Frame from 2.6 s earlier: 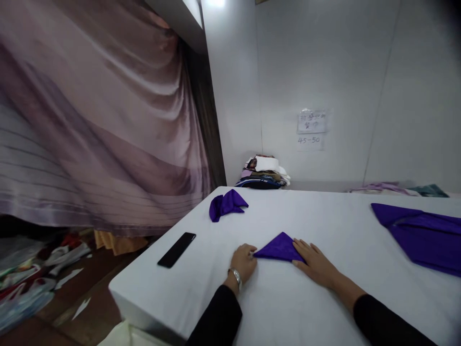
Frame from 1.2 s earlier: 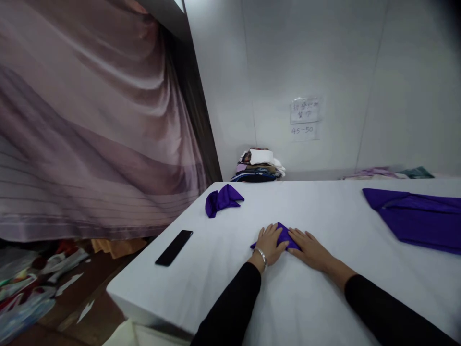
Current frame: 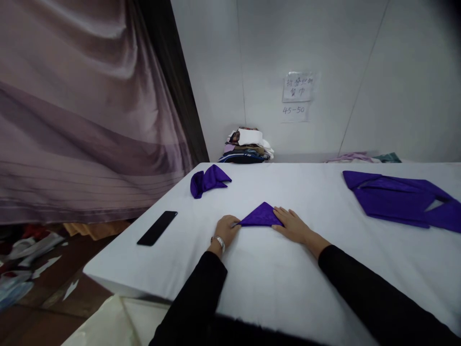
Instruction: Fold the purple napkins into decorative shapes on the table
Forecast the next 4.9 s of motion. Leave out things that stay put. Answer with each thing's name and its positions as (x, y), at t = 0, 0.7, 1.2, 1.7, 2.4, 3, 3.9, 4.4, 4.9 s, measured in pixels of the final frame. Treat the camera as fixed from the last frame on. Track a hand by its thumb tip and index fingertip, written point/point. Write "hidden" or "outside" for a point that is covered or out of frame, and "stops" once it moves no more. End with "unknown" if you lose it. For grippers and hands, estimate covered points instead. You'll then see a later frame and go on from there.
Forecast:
left hand: (239, 225)/(241, 222) (245, 223)/(246, 221) (252, 219)/(256, 212) (274, 222)/(268, 209) unknown

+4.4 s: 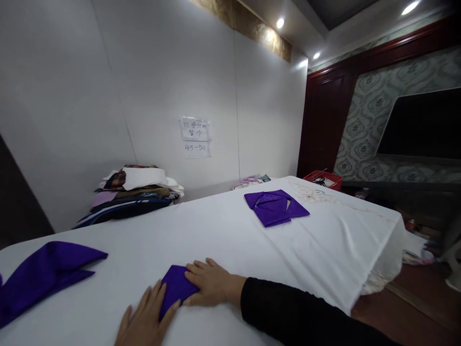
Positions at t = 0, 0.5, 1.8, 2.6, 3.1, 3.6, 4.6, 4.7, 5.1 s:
left hand: (170, 312)/(168, 289) (175, 293)/(182, 275) (171, 289)/(170, 273) (167, 285)/(161, 270) (145, 312)/(147, 293) (159, 288)/(155, 281) (169, 276)/(163, 279) (170, 276)/(164, 283) (170, 275)/(165, 287)
right hand: (182, 310)/(182, 274) (182, 311)/(182, 273) (182, 308)/(184, 274) (183, 311)/(183, 275) (184, 311)/(183, 274) (183, 310)/(183, 274) (184, 306)/(183, 273) (184, 305)/(182, 273) (181, 289)/(183, 276)

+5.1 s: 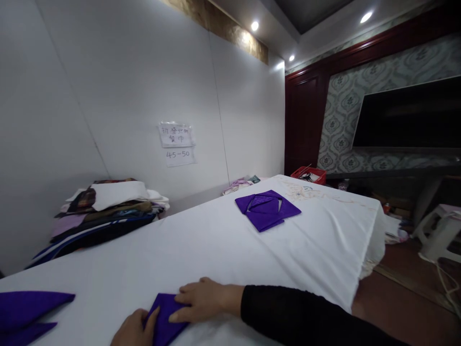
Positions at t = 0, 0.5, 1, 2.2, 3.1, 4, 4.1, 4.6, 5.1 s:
purple napkin: (167, 317) (174, 313) (169, 302) (182, 312) (228, 226) (238, 220) (237, 221) (236, 220) (236, 216)
left hand: (158, 308)/(152, 323) (157, 305)/(153, 313) (151, 296)/(147, 307) (175, 290)/(177, 288) (185, 292)/(184, 293) stops
right hand: (170, 326)/(173, 307) (167, 310)/(167, 279) (188, 289)/(182, 270) (191, 298)/(185, 277) (233, 222)/(229, 220) (242, 221)/(241, 214) (241, 225)/(241, 217) (240, 227)/(236, 222) (240, 223)/(236, 218)

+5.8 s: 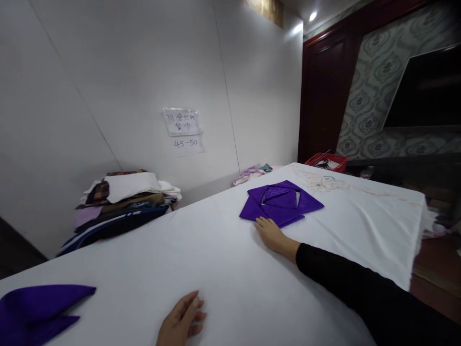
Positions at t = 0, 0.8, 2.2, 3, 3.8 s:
left hand: (200, 297)/(199, 294) (201, 296)/(200, 294) (103, 345)/(112, 337) outside outside/(211, 328)
right hand: (262, 232)/(254, 225) (257, 219)/(250, 214) outside/(180, 345) outside/(181, 344) (200, 312)/(193, 288)

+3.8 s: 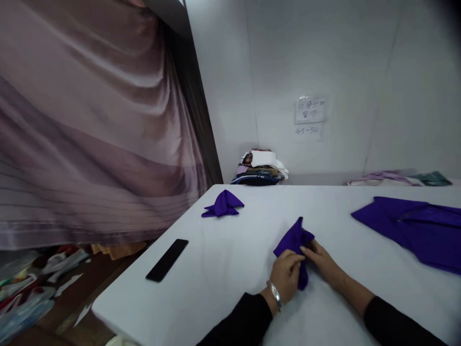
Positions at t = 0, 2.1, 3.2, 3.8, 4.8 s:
purple napkin: (295, 246) (289, 279) (289, 256) (285, 258) (285, 252)
left hand: (299, 263)/(308, 259) (255, 256)/(252, 262) (296, 299)/(293, 283) (300, 296)/(298, 315) (233, 238)/(238, 240)
right hand: (302, 245)/(297, 231) (328, 281)/(341, 295) (325, 263)/(317, 256) (329, 296)/(322, 288) (372, 294)/(374, 305)

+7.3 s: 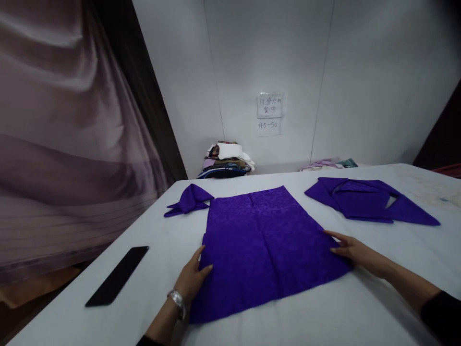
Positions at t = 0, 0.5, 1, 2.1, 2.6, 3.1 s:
purple napkin: (264, 247) (279, 245) (290, 255) (270, 159) (275, 245) (276, 248)
left hand: (212, 261)/(204, 244) (239, 253)/(235, 239) (215, 250)/(222, 227) (192, 168)/(187, 158) (211, 281)/(223, 273) (220, 263)/(215, 261)
right hand: (330, 247)/(321, 231) (262, 329)/(257, 262) (296, 309)/(278, 295) (359, 143)/(355, 136) (349, 254)/(342, 252) (367, 247)/(361, 249)

